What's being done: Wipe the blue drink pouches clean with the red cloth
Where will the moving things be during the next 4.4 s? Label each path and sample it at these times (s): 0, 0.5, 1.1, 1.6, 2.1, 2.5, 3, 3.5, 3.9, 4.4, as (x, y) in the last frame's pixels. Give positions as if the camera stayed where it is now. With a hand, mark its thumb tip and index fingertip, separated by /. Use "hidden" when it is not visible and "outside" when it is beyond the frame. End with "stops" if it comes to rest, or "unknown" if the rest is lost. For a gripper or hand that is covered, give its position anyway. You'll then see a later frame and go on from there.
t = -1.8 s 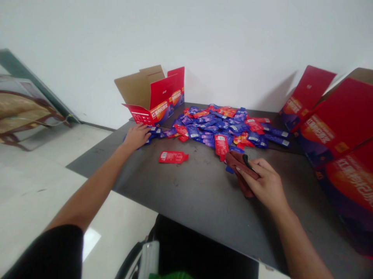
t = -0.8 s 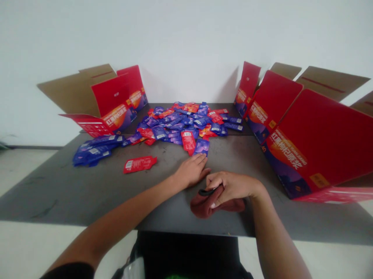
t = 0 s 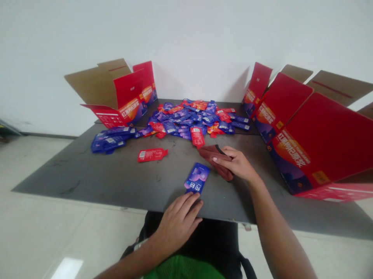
red cloth: (216, 160) (190, 178) (195, 168) (200, 159) (198, 162) (201, 159) (198, 162) (193, 167) (197, 163) (186, 174)
blue drink pouch: (197, 179) (194, 185) (194, 182) (195, 180) (195, 181) (196, 179) (195, 182) (194, 185) (195, 183) (193, 187)
left hand: (202, 220)/(203, 203) (202, 218)/(202, 204) (201, 219)/(197, 202) (200, 219)/(196, 204) (199, 219)/(196, 204) stops
right hand: (214, 159)/(216, 161) (195, 180)/(189, 172) (197, 172)/(194, 163) (199, 167)/(196, 159) (199, 168)/(196, 159) (201, 167)/(199, 158) (198, 170)/(195, 161) (196, 173)/(193, 163) (198, 169)/(195, 161) (193, 178)/(188, 167)

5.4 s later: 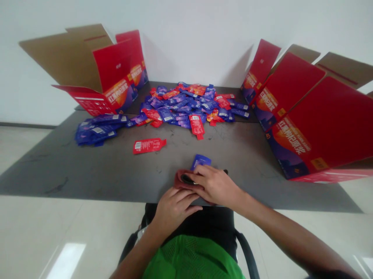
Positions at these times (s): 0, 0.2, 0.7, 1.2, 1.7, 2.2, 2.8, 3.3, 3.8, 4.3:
red cloth: (188, 181) (200, 155) (194, 163) (188, 179) (200, 153) (214, 145) (234, 140) (233, 142) (230, 143) (227, 146)
blue drink pouch: (200, 167) (198, 174) (197, 176) (200, 167) (199, 173) (200, 171) (203, 164) (147, 131) (89, 125) hidden
left hand: (202, 208)/(199, 196) (202, 208)/(199, 197) (201, 208)/(199, 197) (201, 208)/(199, 197) (201, 208)/(199, 197) (203, 208)/(201, 195) (203, 176)/(197, 171) (138, 139)/(141, 132) (87, 116)/(96, 108) (93, 123)/(100, 116)
right hand: (193, 181)/(187, 172) (200, 161)/(197, 152) (194, 167)/(192, 158) (194, 180)/(189, 170) (202, 159)/(199, 150) (214, 145)/(213, 138) (234, 138)/(235, 135) (233, 139)/(233, 135) (229, 141)/(229, 138) (227, 143)/(226, 139)

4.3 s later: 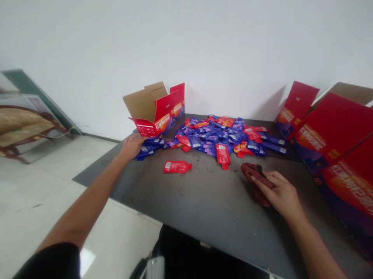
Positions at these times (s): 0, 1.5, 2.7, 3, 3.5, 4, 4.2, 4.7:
red cloth: (255, 182) (249, 196) (252, 194) (258, 189) (258, 188) (232, 187) (214, 208) (212, 207)
blue drink pouch: hidden hidden (197, 145) (216, 198) (225, 208) (223, 212) stops
left hand: (142, 143)/(147, 138) (212, 161)/(211, 158) (195, 150)/(199, 144) (203, 198)/(216, 195) (215, 233)/(232, 227) (228, 254)/(229, 236) (225, 253)/(227, 237) (226, 253)/(228, 234)
right hand: (255, 179)/(255, 175) (246, 194)/(242, 189) (247, 191)/(242, 187) (254, 186)/(251, 182) (255, 185)/(253, 178) (239, 196)/(235, 186) (219, 210)/(213, 199) (218, 209)/(213, 198)

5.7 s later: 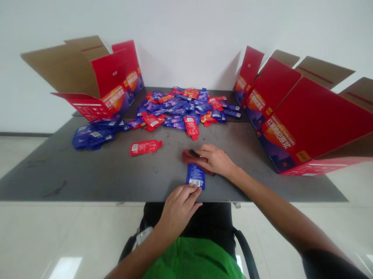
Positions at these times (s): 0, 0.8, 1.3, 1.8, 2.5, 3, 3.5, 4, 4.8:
red cloth: (195, 158) (189, 177) (191, 167) (192, 164) (191, 157) (193, 157) (194, 152) (196, 151) (188, 175)
blue drink pouch: (196, 174) (196, 163) (196, 177) (196, 177) (196, 175) (196, 176) (196, 173) (196, 172) (196, 162)
right hand: (194, 163)/(192, 155) (192, 175)/(189, 167) (192, 169)/(189, 161) (193, 167)/(191, 158) (193, 162)/(191, 153) (195, 163)/(192, 154) (194, 157)/(192, 148) (196, 154)/(194, 146) (194, 175)/(190, 166)

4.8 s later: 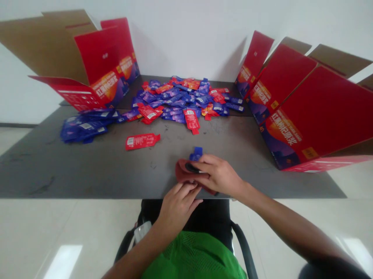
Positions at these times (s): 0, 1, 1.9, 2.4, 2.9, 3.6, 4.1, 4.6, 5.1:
red cloth: (188, 172) (200, 144) (227, 132) (227, 133) (225, 134) (223, 138) (221, 140) (221, 140) (221, 143)
blue drink pouch: (196, 157) (197, 169) (199, 170) (192, 167) (144, 142) (90, 114) (91, 116) hidden hidden
left hand: (200, 199)/(200, 188) (201, 200)/(201, 186) (204, 160)/(194, 149) (197, 152)/(190, 156) unknown
right hand: (194, 172)/(190, 163) (201, 147)/(199, 138) (227, 130)/(227, 126) (228, 131)/(227, 127) (225, 132)/(225, 131) (222, 134)/(224, 135) (221, 136)/(221, 136) (220, 137)/(220, 135) (219, 141)/(218, 140)

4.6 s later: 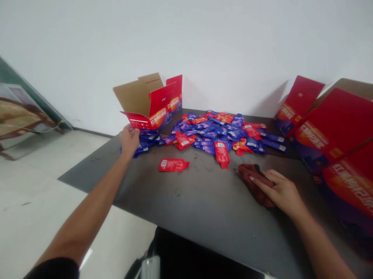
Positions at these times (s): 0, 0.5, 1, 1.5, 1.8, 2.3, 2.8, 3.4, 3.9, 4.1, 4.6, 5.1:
red cloth: (255, 183) (255, 187) (257, 188) (256, 188) (259, 186) (260, 184) (251, 195) (214, 221) (214, 225) (229, 194) (228, 189) (222, 197)
blue drink pouch: hidden hidden hidden (201, 142) (219, 170) (227, 218) (225, 216) (225, 204) (227, 205) (224, 217) (224, 216) (223, 219)
left hand: (138, 130)/(133, 125) (212, 157)/(212, 153) (204, 147)/(205, 142) (205, 142)/(205, 143) (218, 161)/(213, 165) (221, 222)/(221, 196) (220, 262)/(231, 251) (220, 256)/(228, 249) stops
right hand: (254, 179)/(254, 176) (253, 185)/(251, 182) (253, 184)/(249, 180) (253, 184)/(250, 180) (257, 182)/(257, 183) (256, 182)/(262, 186) (252, 195)/(248, 187) (221, 223)/(217, 207) (220, 226)/(216, 212) (228, 200)/(226, 187) (229, 197)/(227, 184) (225, 204)/(222, 190)

